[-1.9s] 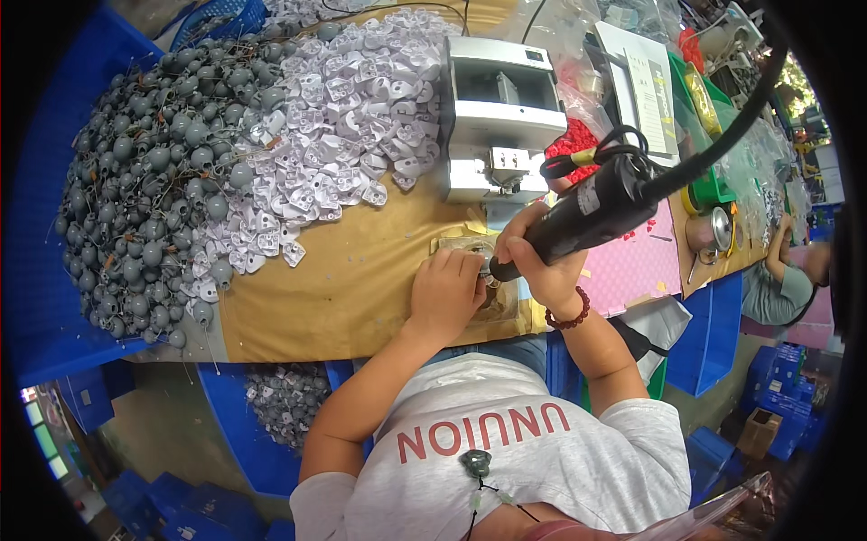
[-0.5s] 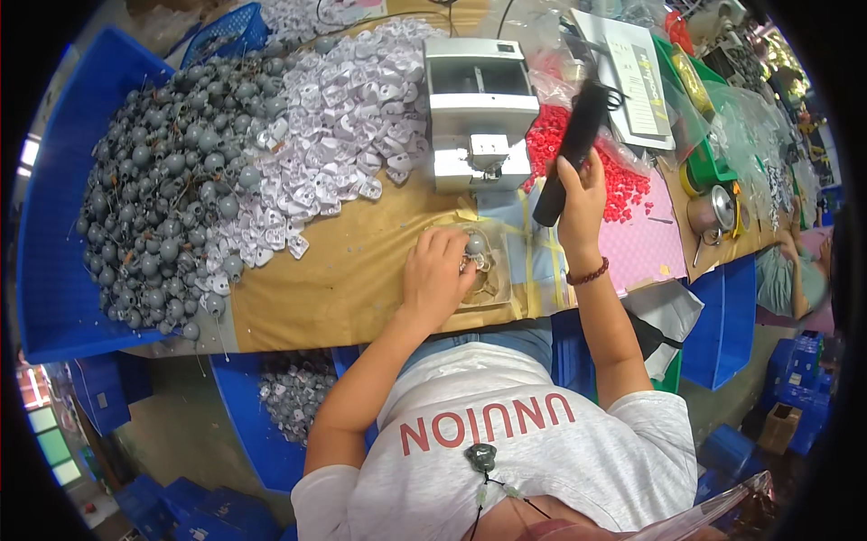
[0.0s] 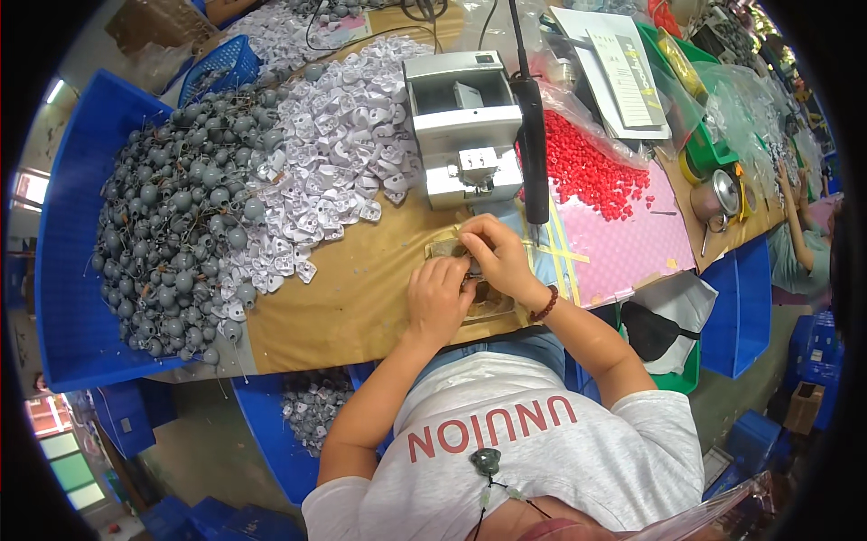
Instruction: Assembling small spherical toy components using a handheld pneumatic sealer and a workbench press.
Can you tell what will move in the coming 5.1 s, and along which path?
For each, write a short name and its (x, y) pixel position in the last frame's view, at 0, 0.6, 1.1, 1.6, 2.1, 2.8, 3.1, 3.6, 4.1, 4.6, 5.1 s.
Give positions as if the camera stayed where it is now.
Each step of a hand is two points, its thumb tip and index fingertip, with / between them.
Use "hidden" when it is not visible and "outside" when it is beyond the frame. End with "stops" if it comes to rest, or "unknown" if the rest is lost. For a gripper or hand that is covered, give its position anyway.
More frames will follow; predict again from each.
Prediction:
white plastic base piece: hidden hidden (313, 263) (411, 272) (470, 271) stops
gray ball with wires: hidden hidden hidden hidden hidden hidden (249, 137) (318, 154) (360, 194) (454, 333) (486, 299)
gray ball with wires: hidden hidden hidden hidden hidden hidden hidden (346, 163) (348, 174) (351, 184) (351, 184)
left hand: (470, 285)/(468, 264) (344, 384)/(348, 360) (326, 273)/(315, 271) (411, 284)/(409, 265) (423, 252)/(421, 227) (259, 159)/(261, 133) (260, 156)/(245, 113) (326, 149)/(318, 146) (373, 198)/(377, 173) (463, 333)/(459, 320) (458, 331)/(456, 316)
right hand: (462, 239)/(461, 236) (563, 204)/(560, 197) (565, 202)/(563, 196) (580, 211)/(579, 207) (478, 285)/(477, 277) (504, 262)/(499, 249) (479, 240)/(469, 227) (448, 228)/(440, 213) (436, 202)/(428, 156) (494, 285)/(484, 275) (497, 296)/(472, 278)

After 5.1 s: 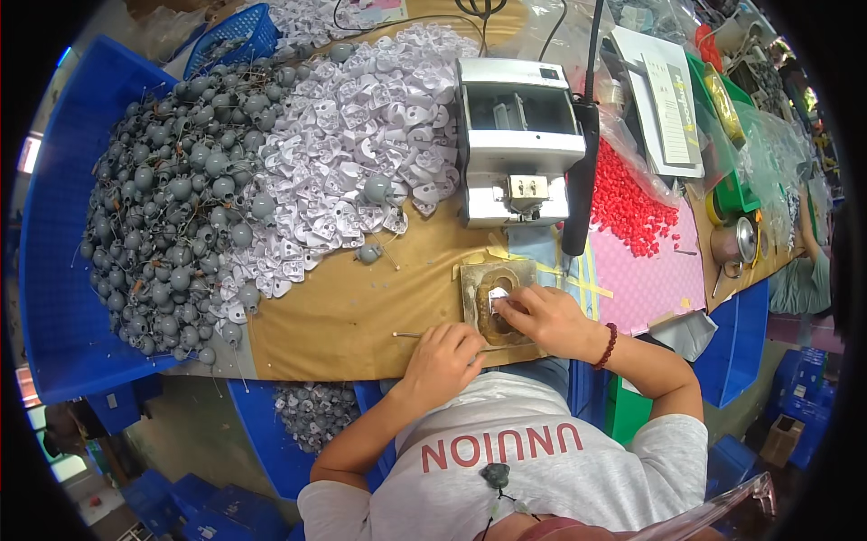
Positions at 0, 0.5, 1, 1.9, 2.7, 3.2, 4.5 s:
black electric screwdriver: (581, 179) (581, 179) (581, 179) (581, 179) (582, 181) (647, 157) (589, 305)
gray ball with wires: (512, 331) (546, 298) (561, 300) (504, 286) hidden hidden (505, 287)
left hand: (478, 358)/(479, 344) (487, 330)/(498, 301) (484, 328)/(495, 304) (485, 327)/(493, 307) (498, 306)/(504, 283) stops
right hand: (521, 326)/(499, 306) (554, 312)/(540, 291) (551, 317)/(549, 294) (502, 305)/(513, 282) (574, 192)/(591, 164) (569, 162)/(606, 104) (512, 327)/(515, 298)

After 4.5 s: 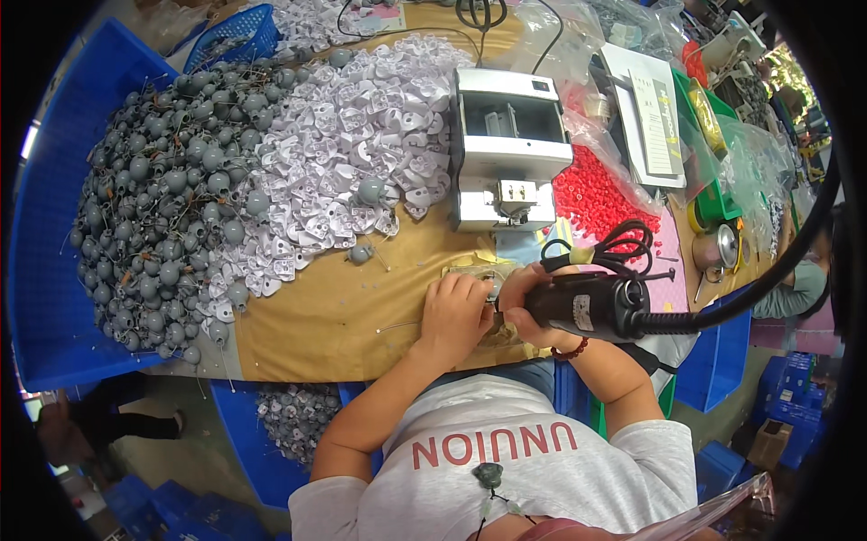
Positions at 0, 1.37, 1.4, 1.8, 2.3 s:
black electric screwdriver: (576, 303) (563, 181) stops
gray ball with wires: (493, 288) (487, 295) (487, 295) (486, 296) (467, 314)
left hand: (485, 312)/(490, 288) (482, 313)/(484, 291) (482, 313)/(484, 291) (478, 312)/(482, 290) (469, 312)/(472, 288)
right hand: (501, 325)/(504, 296) (492, 275)/(490, 271) (492, 272)/(490, 269) (488, 255)/(486, 253) (473, 267)/(473, 254)

